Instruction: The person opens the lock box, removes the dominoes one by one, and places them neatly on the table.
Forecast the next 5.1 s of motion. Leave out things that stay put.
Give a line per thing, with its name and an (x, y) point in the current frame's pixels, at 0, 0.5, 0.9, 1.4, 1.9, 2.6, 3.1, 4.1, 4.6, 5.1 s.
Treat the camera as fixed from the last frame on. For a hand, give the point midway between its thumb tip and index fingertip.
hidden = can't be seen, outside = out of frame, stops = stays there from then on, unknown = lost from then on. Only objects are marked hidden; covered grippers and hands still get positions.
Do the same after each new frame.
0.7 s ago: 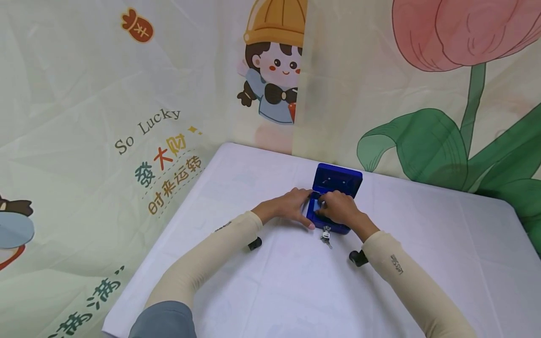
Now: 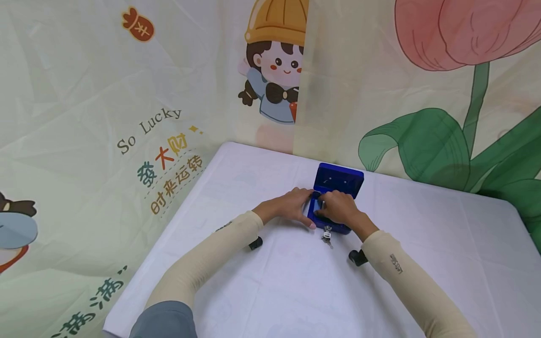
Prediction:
light blue domino: (317, 206) (314, 208) (312, 208) (315, 209) (315, 210) (319, 208) (329, 207) (357, 211) (363, 214) (371, 221)
right hand: (302, 206) (299, 209) (298, 209) (298, 208) (299, 208) (303, 208) (312, 206) (338, 209) (346, 212) (352, 218)

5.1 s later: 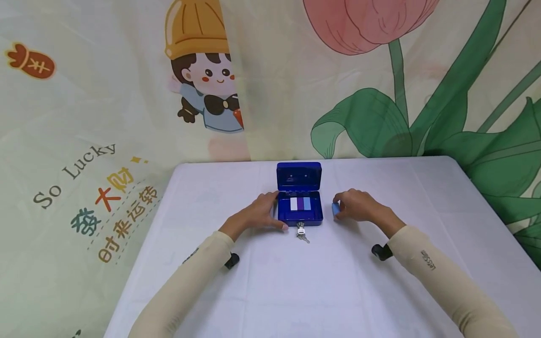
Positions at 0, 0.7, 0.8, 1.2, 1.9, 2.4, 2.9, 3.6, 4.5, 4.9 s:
right hand: (319, 211) (320, 213) (320, 213) (320, 214) (315, 207) (294, 205) (280, 209) (278, 209) stops

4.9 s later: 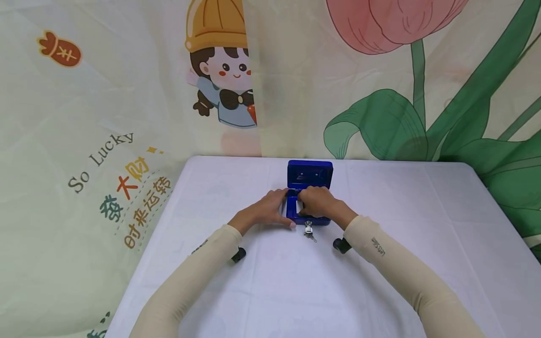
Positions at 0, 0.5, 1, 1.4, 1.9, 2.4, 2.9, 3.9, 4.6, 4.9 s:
white domino: (299, 206) (294, 208) (291, 209) (290, 209) (291, 209) (298, 205) (303, 204) (316, 203) (328, 203) (332, 203)
right hand: (285, 208) (280, 209) (277, 210) (276, 210) (277, 210) (283, 208) (288, 207) (299, 207) (311, 205) (316, 206)

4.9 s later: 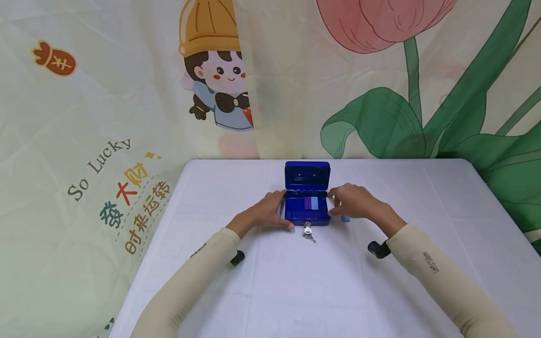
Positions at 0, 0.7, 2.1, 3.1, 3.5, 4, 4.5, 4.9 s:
white domino: (330, 203) (343, 204) (356, 212) stops
right hand: (314, 206) (327, 207) (338, 214) (337, 214) (337, 212) (326, 203) (309, 203) (301, 203)

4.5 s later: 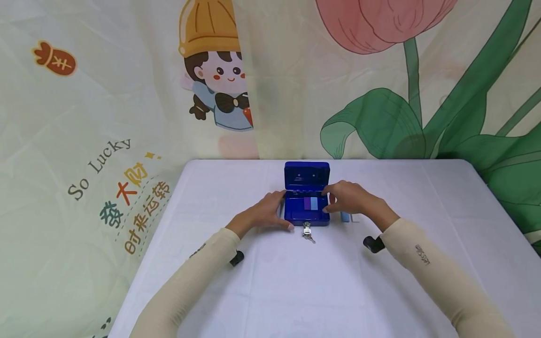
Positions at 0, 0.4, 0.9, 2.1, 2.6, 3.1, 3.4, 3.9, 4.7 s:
light blue domino: (314, 203) (314, 203) (314, 203) (306, 205) (305, 206) (302, 207) (299, 208) stops
purple domino: (307, 204) (307, 204) (307, 204) (301, 206) (299, 208) (295, 209) (293, 210) stops
right hand: (309, 203) (301, 204) (295, 206) (287, 209) (289, 209) (285, 209) (281, 209) stops

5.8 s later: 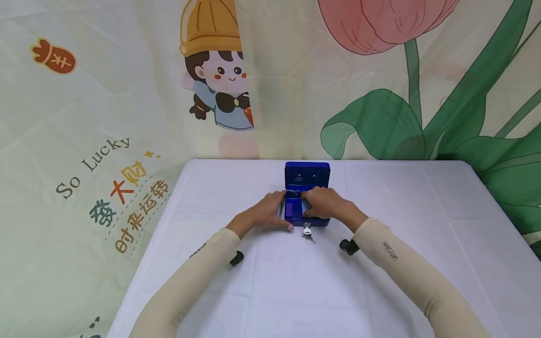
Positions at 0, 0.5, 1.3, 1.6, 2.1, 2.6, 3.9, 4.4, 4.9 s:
light blue domino: (305, 205) (310, 204) (317, 202) (322, 202) (327, 201) (331, 202) (357, 207) (365, 212) (366, 215)
right hand: (288, 208) (292, 207) (301, 205) (305, 204) (310, 204) (315, 204) (339, 209) (347, 212) (348, 216)

